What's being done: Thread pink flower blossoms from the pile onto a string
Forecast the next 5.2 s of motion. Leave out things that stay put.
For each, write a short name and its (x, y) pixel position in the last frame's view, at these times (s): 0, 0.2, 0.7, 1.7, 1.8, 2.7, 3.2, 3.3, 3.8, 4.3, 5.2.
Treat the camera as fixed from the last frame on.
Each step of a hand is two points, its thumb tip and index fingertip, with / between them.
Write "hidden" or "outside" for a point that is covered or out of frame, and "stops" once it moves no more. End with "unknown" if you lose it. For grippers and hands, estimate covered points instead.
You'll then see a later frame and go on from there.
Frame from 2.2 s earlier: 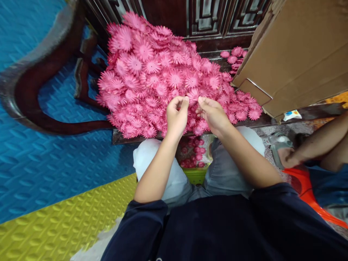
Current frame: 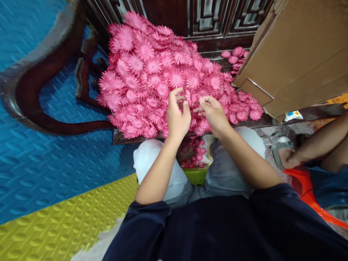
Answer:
pink flower blossom: (195, 100) (193, 102) (197, 101) (199, 103) (201, 100) (193, 101) (188, 102) (188, 102) (192, 101) stops
left hand: (189, 99)/(186, 93) (187, 103)/(191, 98) (189, 106)/(195, 99) (201, 105)/(198, 106) (198, 105)/(197, 106) unknown
right hand: (199, 98)/(200, 103) (198, 97)/(199, 102) (198, 96)/(201, 101) (201, 99)/(198, 100) (199, 100)/(201, 102) (219, 78)/(218, 84) (190, 104)/(199, 102) (189, 106)/(197, 103) (191, 106)/(195, 103) (192, 107)/(195, 101) (192, 102)/(195, 102)

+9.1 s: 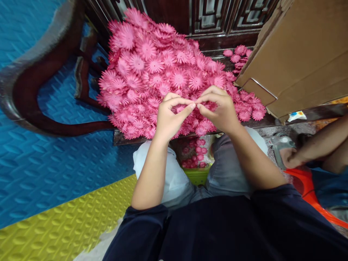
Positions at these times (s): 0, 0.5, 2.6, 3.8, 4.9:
pink flower blossom: (195, 103) (195, 103) (193, 99) (192, 100) (174, 92)
left hand: (194, 106)/(194, 104) (194, 105)/(194, 104) (188, 100)/(190, 105) (188, 99)/(189, 105) (158, 94)/(161, 97)
right hand: (197, 106)/(195, 106) (197, 104)/(194, 104) (195, 102)/(197, 97) (194, 103)/(194, 104) (211, 87)/(213, 93)

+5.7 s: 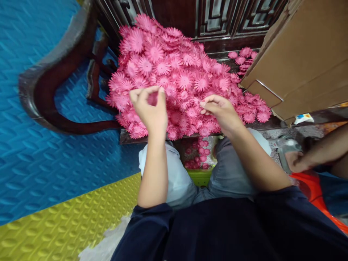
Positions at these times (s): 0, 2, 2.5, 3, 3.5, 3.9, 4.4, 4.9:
pink flower blossom: (170, 90) (186, 98) (190, 98) (194, 99) (189, 105) (194, 103) (195, 99) (195, 101)
left hand: (160, 90)/(157, 88) (183, 97)/(186, 98) (188, 99)/(190, 100) (187, 97)/(190, 97) (189, 107)/(192, 94) (195, 97)/(191, 91) (193, 96)/(193, 96) (195, 97)/(194, 95)
right hand: (201, 104)/(204, 104) (241, 71)/(234, 74) (219, 85)/(220, 83) (204, 93)/(209, 97) (224, 82)/(229, 70) (199, 96)/(197, 99) (202, 95)/(199, 96) (200, 99)/(198, 100)

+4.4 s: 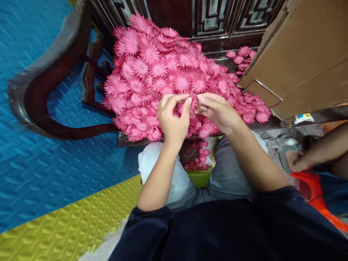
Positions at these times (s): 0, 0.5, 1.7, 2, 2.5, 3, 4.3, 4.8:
left hand: (190, 99)/(191, 99) (192, 100)/(191, 98) (195, 100)/(195, 102) (195, 100)/(196, 101) (197, 103)/(195, 104) (186, 106)/(190, 106) (177, 99)/(176, 102) (173, 96)/(174, 100)

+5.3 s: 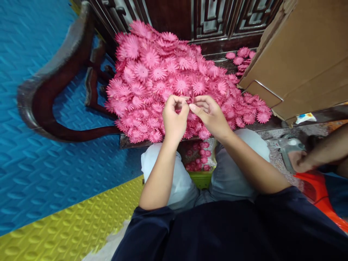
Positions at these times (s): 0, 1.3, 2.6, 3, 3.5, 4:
pink flower blossom: (190, 101) (201, 103) (202, 101) (202, 102) (201, 100) (193, 103)
left hand: (185, 102)/(186, 104) (192, 105)/(193, 107) (199, 114)/(202, 104) (201, 111)/(199, 103) (202, 106)/(198, 104) (190, 102)/(189, 108)
right hand: (188, 106)/(194, 101) (202, 107)/(203, 99) (202, 104)/(202, 104) (202, 102)/(201, 102) (199, 101)/(202, 105) (193, 106)/(201, 110)

